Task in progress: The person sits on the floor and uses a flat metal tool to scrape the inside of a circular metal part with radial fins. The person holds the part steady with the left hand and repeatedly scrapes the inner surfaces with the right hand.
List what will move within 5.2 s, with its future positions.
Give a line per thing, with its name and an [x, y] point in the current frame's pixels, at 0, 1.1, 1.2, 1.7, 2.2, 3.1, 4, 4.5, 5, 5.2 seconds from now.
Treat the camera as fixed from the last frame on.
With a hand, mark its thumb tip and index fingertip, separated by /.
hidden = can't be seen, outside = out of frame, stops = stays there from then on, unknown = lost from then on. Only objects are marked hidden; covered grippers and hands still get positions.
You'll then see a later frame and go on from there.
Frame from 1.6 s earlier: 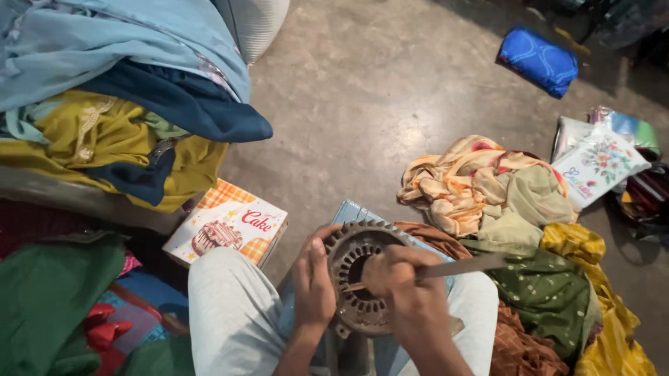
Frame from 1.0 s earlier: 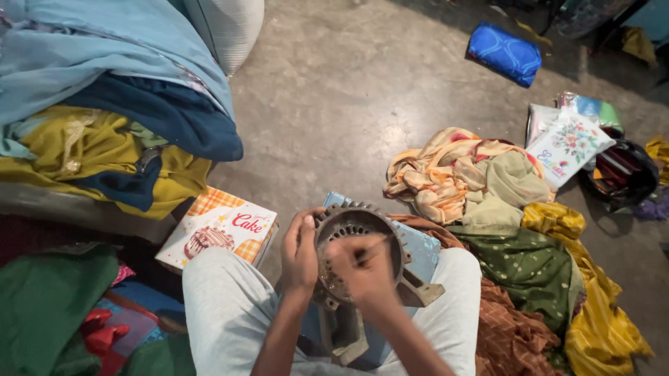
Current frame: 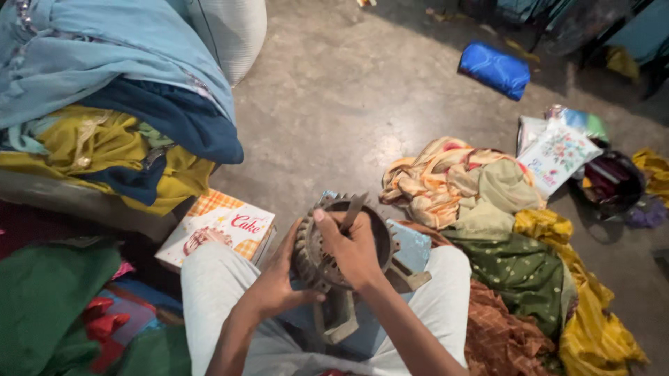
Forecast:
flat metal scraping tool: [348, 220] [327, 230] [371, 212] [384, 207] [360, 230] [336, 212] [349, 198] [336, 194] [345, 220] [351, 225]
right hand: [318, 213]/[328, 244] [329, 240]/[327, 239] [354, 230]/[348, 237] [370, 218]/[362, 212] [353, 232]/[345, 231] [330, 218]/[329, 237] [352, 212]/[346, 233] [333, 207]/[323, 220] [337, 226]/[328, 223] [338, 241]/[336, 231]

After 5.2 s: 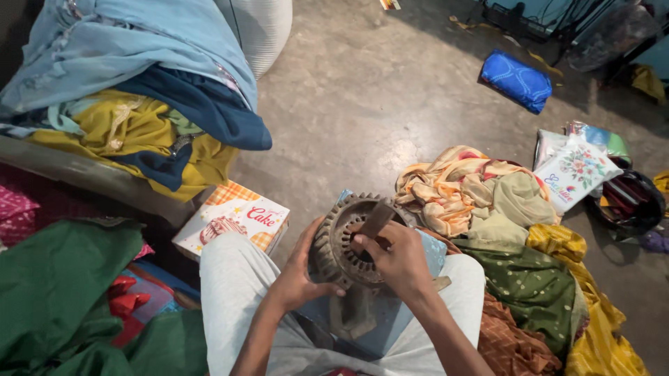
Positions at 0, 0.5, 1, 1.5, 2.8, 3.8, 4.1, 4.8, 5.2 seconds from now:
flat metal scraping tool: [372, 226] [371, 226] [357, 234] [374, 230] [372, 225] [379, 219] [382, 214] [351, 239] [420, 214]
right hand: [358, 241]/[356, 231] [365, 240]/[361, 233] [353, 241]/[350, 232] [364, 234]/[363, 229] [365, 229]/[366, 228] [365, 219]/[364, 216] [367, 221]/[365, 217] [355, 230]/[355, 224] [402, 220]/[404, 213]

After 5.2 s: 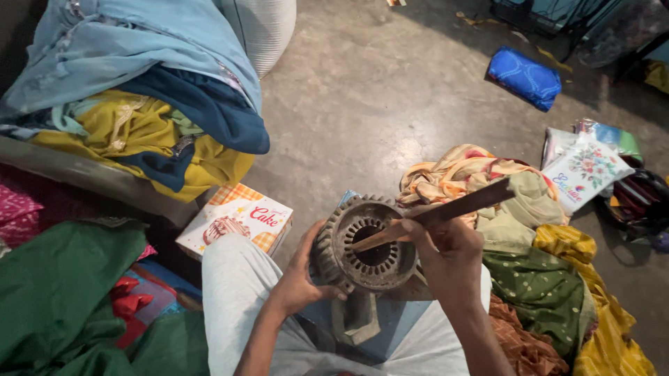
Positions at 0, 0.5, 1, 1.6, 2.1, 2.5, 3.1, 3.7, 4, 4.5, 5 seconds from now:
flat metal scraping tool: [426, 217] [375, 247] [378, 237] [405, 230] [363, 234] [373, 230] [375, 242] [359, 250] [363, 246] [384, 221] [372, 235]
right hand: [408, 223]/[410, 216] [364, 250]/[361, 245] [366, 243]/[363, 239] [387, 236]/[383, 230] [358, 239]/[353, 233] [367, 233]/[361, 227] [368, 236]/[363, 236] [361, 241]/[355, 235] [362, 245]/[355, 235] [392, 216]/[384, 209] [366, 236]/[370, 242]

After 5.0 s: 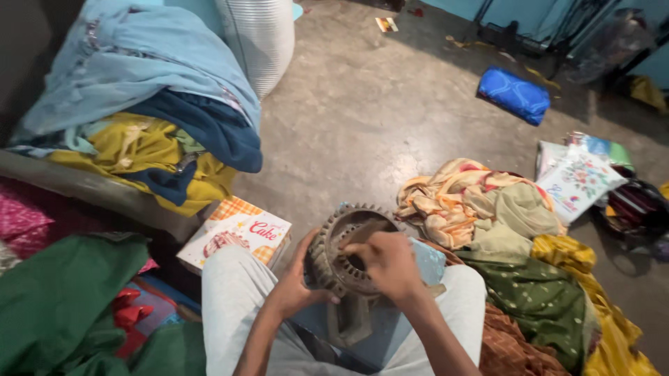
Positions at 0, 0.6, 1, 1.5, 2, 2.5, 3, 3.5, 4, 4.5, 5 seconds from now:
flat metal scraping tool: [366, 245] [365, 225] [356, 228] [359, 234] [375, 217] [362, 214] [359, 214] [368, 213] [352, 223] [349, 220] [364, 230]
right hand: [360, 246]/[364, 253] [363, 216]/[365, 239] [354, 224]/[356, 244] [364, 229]/[356, 230] [358, 223]/[353, 243] [348, 220]/[349, 246] [354, 215]/[357, 241] [353, 215]/[349, 234] [339, 227]/[342, 245] [351, 218]/[349, 230] [355, 229]/[349, 244]

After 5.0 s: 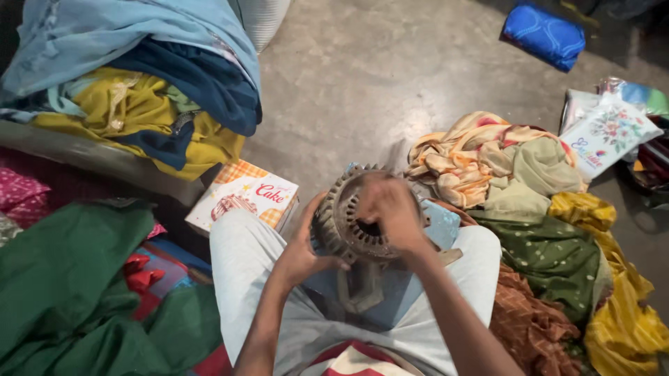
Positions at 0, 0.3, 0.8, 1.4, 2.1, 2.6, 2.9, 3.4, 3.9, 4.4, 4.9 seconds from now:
flat metal scraping tool: [376, 190] [353, 193] [385, 177] [358, 183] [374, 183] [379, 170] [410, 166] [399, 167] [440, 148] [382, 165] [390, 172]
left hand: [349, 269]/[324, 192] [350, 273]/[326, 196] [352, 269]/[326, 192] [349, 273]/[326, 196] [348, 278]/[324, 196] [350, 276]/[326, 198] [350, 271]/[324, 194] [350, 270]/[324, 195] [351, 270]/[325, 191] [330, 190]/[338, 181] [329, 192]/[338, 185]
right hand: [367, 189]/[360, 205] [355, 198]/[361, 204] [370, 181]/[373, 208] [352, 193]/[356, 194] [354, 195]/[361, 219] [363, 179]/[366, 202] [396, 181]/[379, 190] [375, 188]/[369, 207] [427, 156]/[413, 152] [375, 162]/[381, 186] [368, 165]/[375, 196]

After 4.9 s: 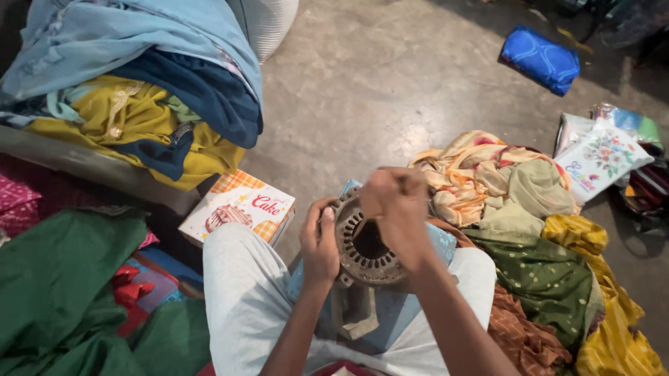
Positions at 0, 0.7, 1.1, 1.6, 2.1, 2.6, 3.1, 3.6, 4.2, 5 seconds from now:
flat metal scraping tool: [389, 193] [384, 197] [380, 190] [360, 199] [373, 186] [385, 186] [379, 200] [366, 210] [400, 202] [394, 211]
left hand: [327, 210]/[336, 203] [330, 194]/[340, 194] [326, 195]/[337, 195] [328, 194]/[340, 189] [324, 192]/[338, 191] [325, 193]/[338, 195] stops
right hand: [367, 186]/[373, 217] [365, 183]/[361, 213] [354, 182]/[361, 212] [334, 191]/[343, 213] [347, 177]/[353, 202] [357, 181]/[364, 211] [352, 193]/[355, 216] [353, 194]/[355, 213] [368, 216]/[365, 208] [371, 220]/[372, 212]

